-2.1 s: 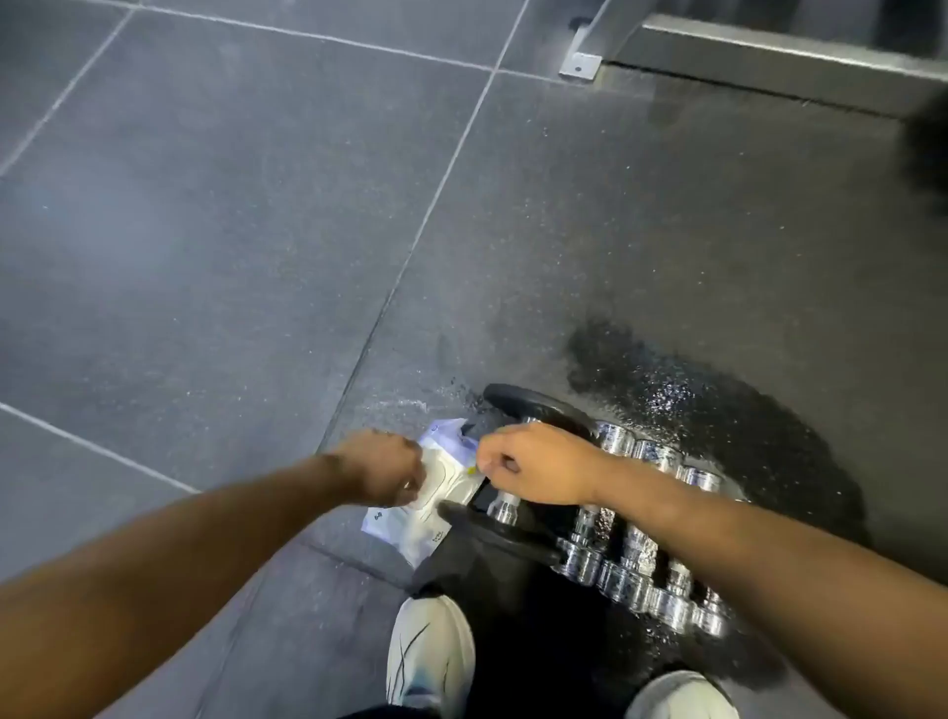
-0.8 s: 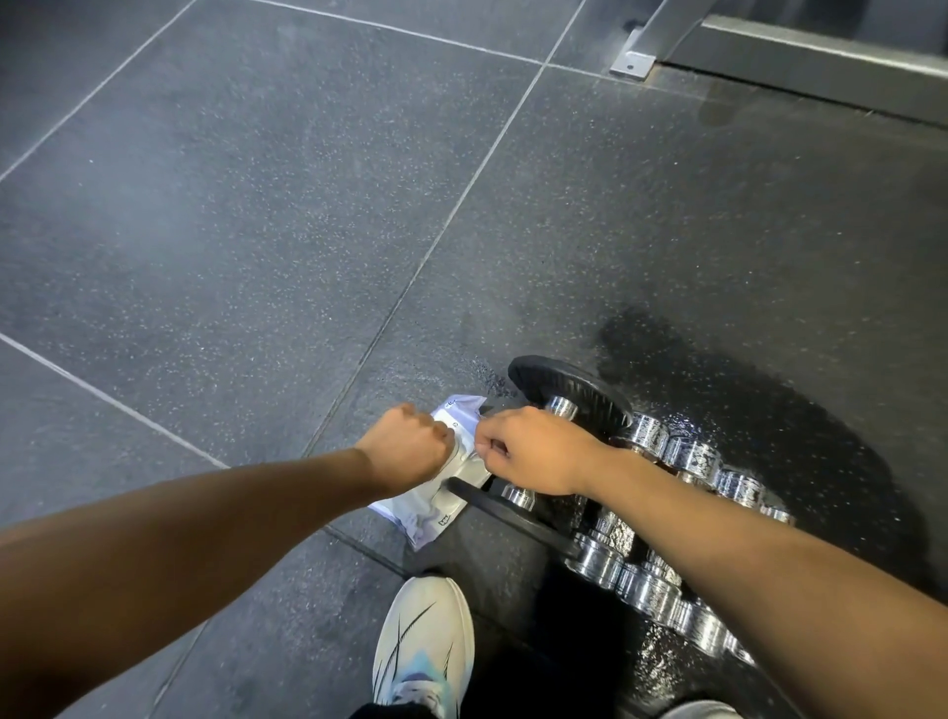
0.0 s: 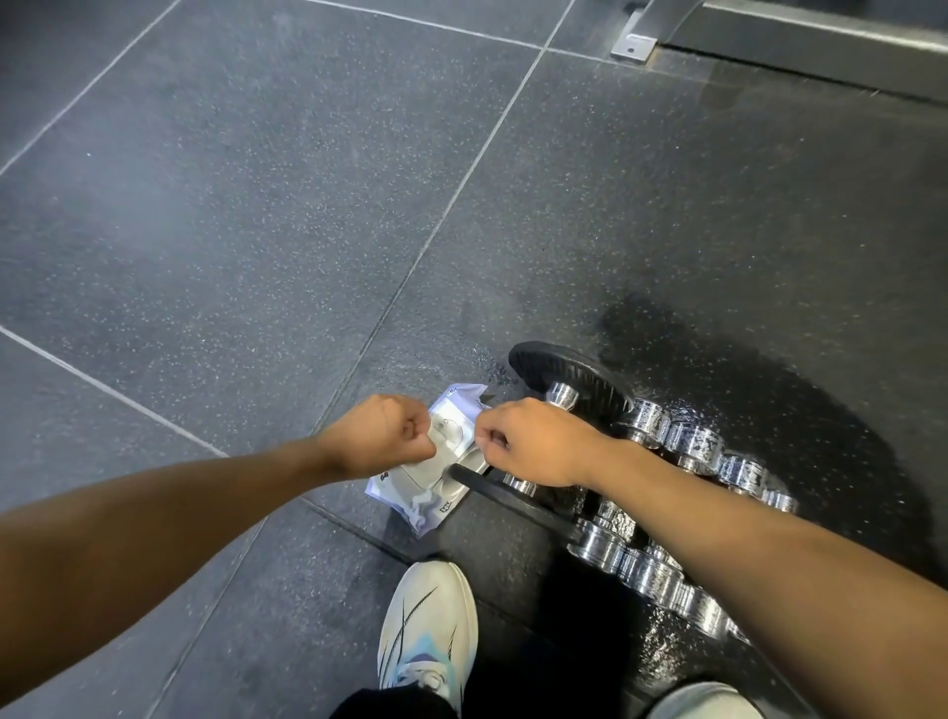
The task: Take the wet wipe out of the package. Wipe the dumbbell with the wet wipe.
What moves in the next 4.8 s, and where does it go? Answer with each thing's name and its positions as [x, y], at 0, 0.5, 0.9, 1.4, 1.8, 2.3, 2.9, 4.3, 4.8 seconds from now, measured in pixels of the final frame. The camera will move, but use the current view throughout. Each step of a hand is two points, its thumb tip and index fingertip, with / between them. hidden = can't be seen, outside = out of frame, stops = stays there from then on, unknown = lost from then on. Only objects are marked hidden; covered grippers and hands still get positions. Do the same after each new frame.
white wet wipe: [431, 440] [477, 376] [541, 414] [557, 443] [546, 440] [560, 432] [534, 435] [535, 445] [561, 480]
left hand: [424, 446]/[408, 444] [449, 344]/[459, 358] [520, 373]/[543, 385] [525, 435]/[543, 424] [512, 382]/[515, 398] [511, 373]/[514, 380] [507, 393]/[503, 392] [500, 438]/[501, 455] [496, 432]/[501, 456]
right hand: [490, 444]/[492, 455] [485, 376]/[488, 376] [540, 409]/[551, 392] [596, 418]/[588, 426] [583, 405]/[573, 407] [632, 413]/[617, 411] [595, 437]/[614, 432] [494, 452]/[493, 439] [532, 485]/[542, 474]

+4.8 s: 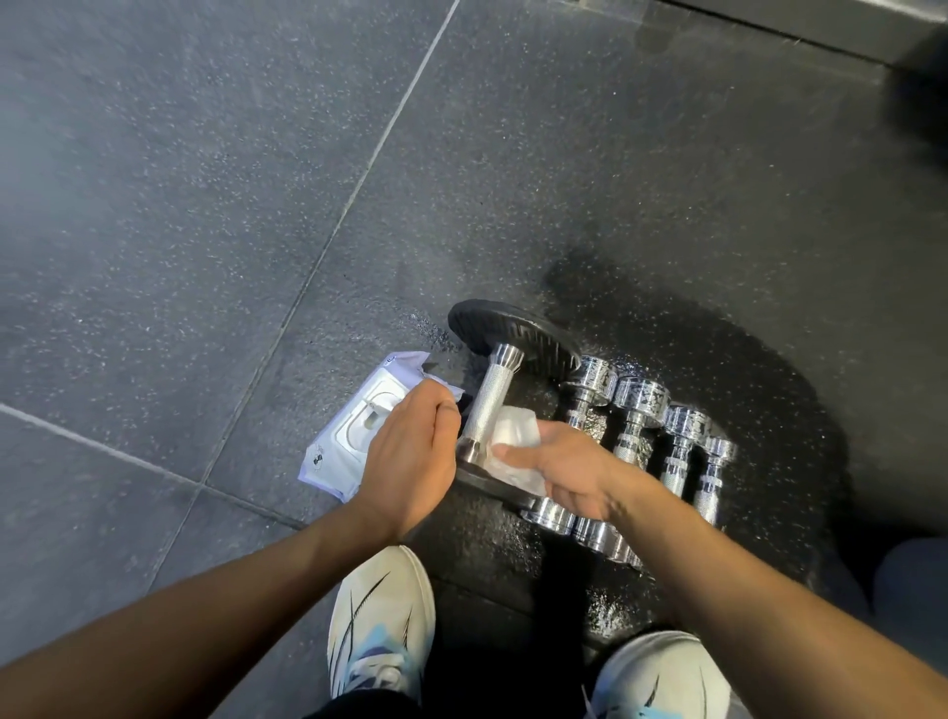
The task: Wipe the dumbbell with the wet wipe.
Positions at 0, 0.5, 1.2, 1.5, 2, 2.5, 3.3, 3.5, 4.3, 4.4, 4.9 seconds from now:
white wet wipe: [512, 446] [488, 431] [480, 421] [480, 424] [480, 409] [481, 416] [499, 435] [500, 432] [491, 375] [492, 371] [476, 360]
right hand: [483, 455]/[493, 442] [469, 449]/[465, 454] [479, 465]/[445, 432] [477, 466]/[445, 432] [433, 433]/[493, 415] [449, 455]/[441, 445] [506, 449]/[510, 427] [504, 455]/[495, 429] [492, 373]/[481, 369] [487, 365]/[471, 369] [473, 348]/[474, 353]

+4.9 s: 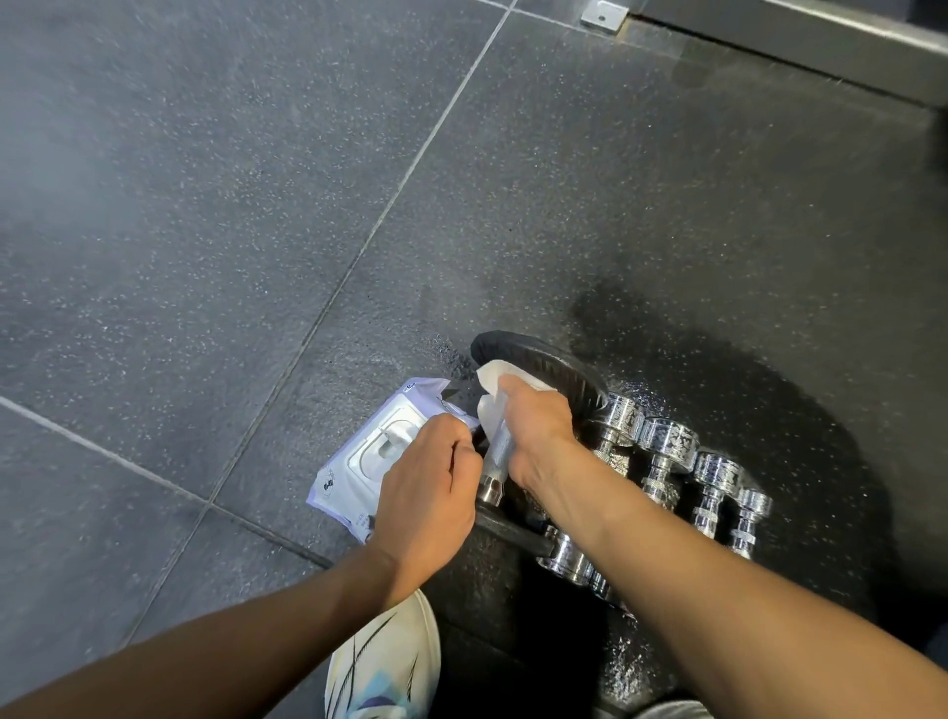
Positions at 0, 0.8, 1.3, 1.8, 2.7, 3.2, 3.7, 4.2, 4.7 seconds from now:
white wet wipe: [498, 393] [494, 390] [495, 457] [514, 479] [495, 452] [493, 440] [503, 418] [493, 448] [492, 414]
right hand: [496, 380]/[496, 385] [487, 376]/[495, 391] [456, 480]/[453, 473] [486, 509]/[501, 475] [481, 467]/[467, 460] [480, 445]/[485, 437] [496, 399]/[490, 400] [456, 474]/[463, 459] [485, 379]/[500, 400]

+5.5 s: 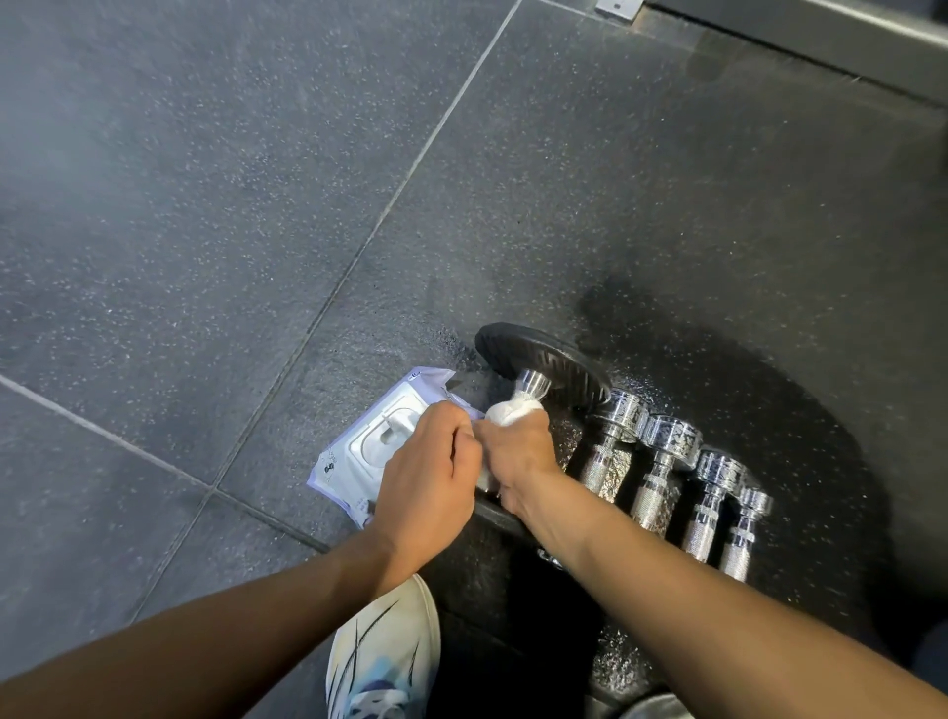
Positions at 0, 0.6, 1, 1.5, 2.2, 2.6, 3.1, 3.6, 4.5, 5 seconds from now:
white wet wipe: [507, 418] [500, 444] [505, 466] [529, 475] [482, 489] [497, 498] [486, 475] [475, 453] [515, 403] [519, 417]
right hand: [468, 424]/[492, 421] [459, 444]/[461, 448] [481, 465]/[496, 473] [500, 457]/[524, 450] [520, 485]/[463, 460] [475, 464]/[462, 464] [487, 447]/[495, 461] [498, 445]/[498, 445] [545, 449]/[507, 394] [527, 454]/[518, 381]

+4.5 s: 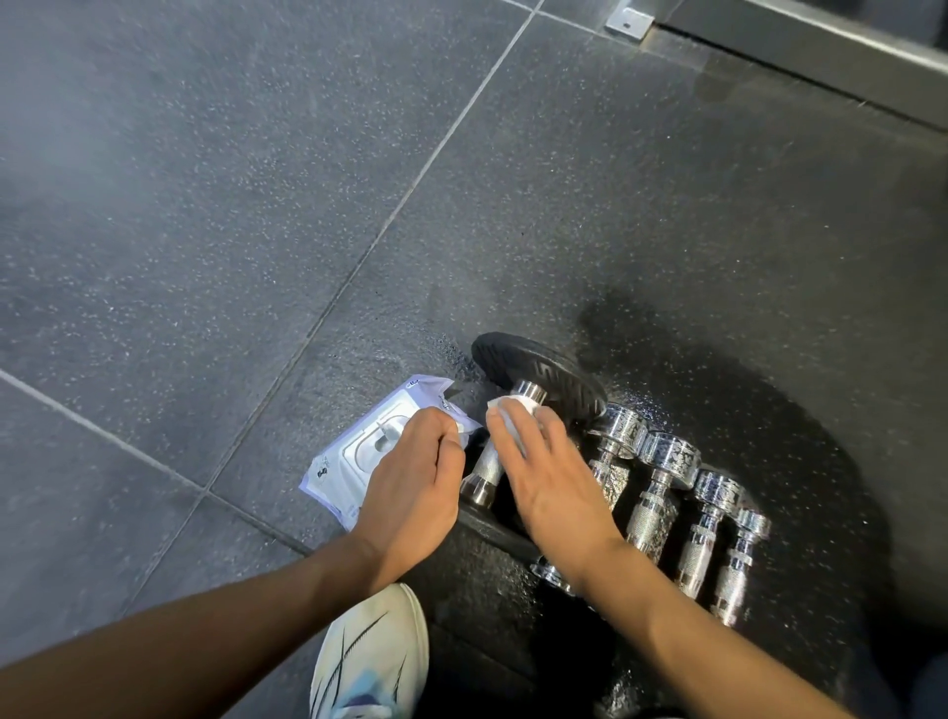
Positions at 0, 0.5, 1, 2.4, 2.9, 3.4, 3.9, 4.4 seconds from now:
white wet wipe: [512, 415] [516, 429] [514, 419] [513, 445] [505, 454] [501, 443] [499, 427] [493, 423]
right hand: [541, 463]/[505, 405] [523, 467]/[516, 393] [525, 448]/[513, 411] [534, 436]/[537, 416] [480, 412]/[518, 428] [504, 443]/[517, 431] [499, 417]/[477, 407] [479, 382]/[489, 399]

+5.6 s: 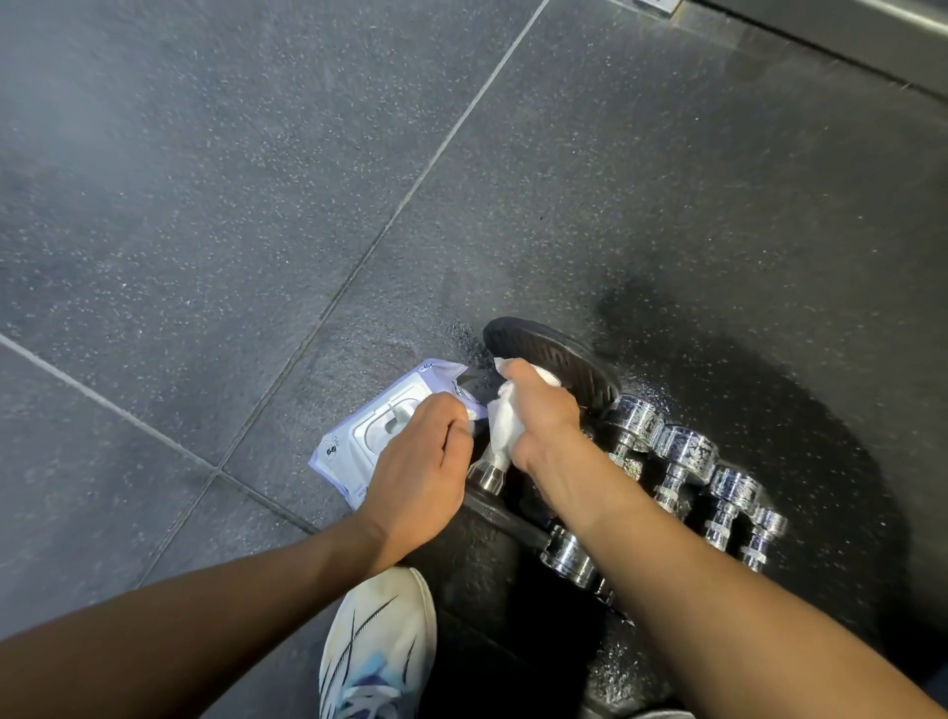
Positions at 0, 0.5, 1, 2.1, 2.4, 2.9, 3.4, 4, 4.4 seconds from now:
white wet wipe: [507, 414] [504, 446] [503, 464] [507, 451] [501, 454] [501, 445] [502, 433] [500, 433] [512, 454]
right hand: [494, 366]/[502, 384] [467, 423]/[470, 425] [476, 470]/[469, 476] [524, 469]/[489, 444] [494, 499]/[495, 477] [480, 484]/[472, 449] [442, 464]/[478, 442] [455, 466]/[463, 457] [492, 497]/[479, 463]

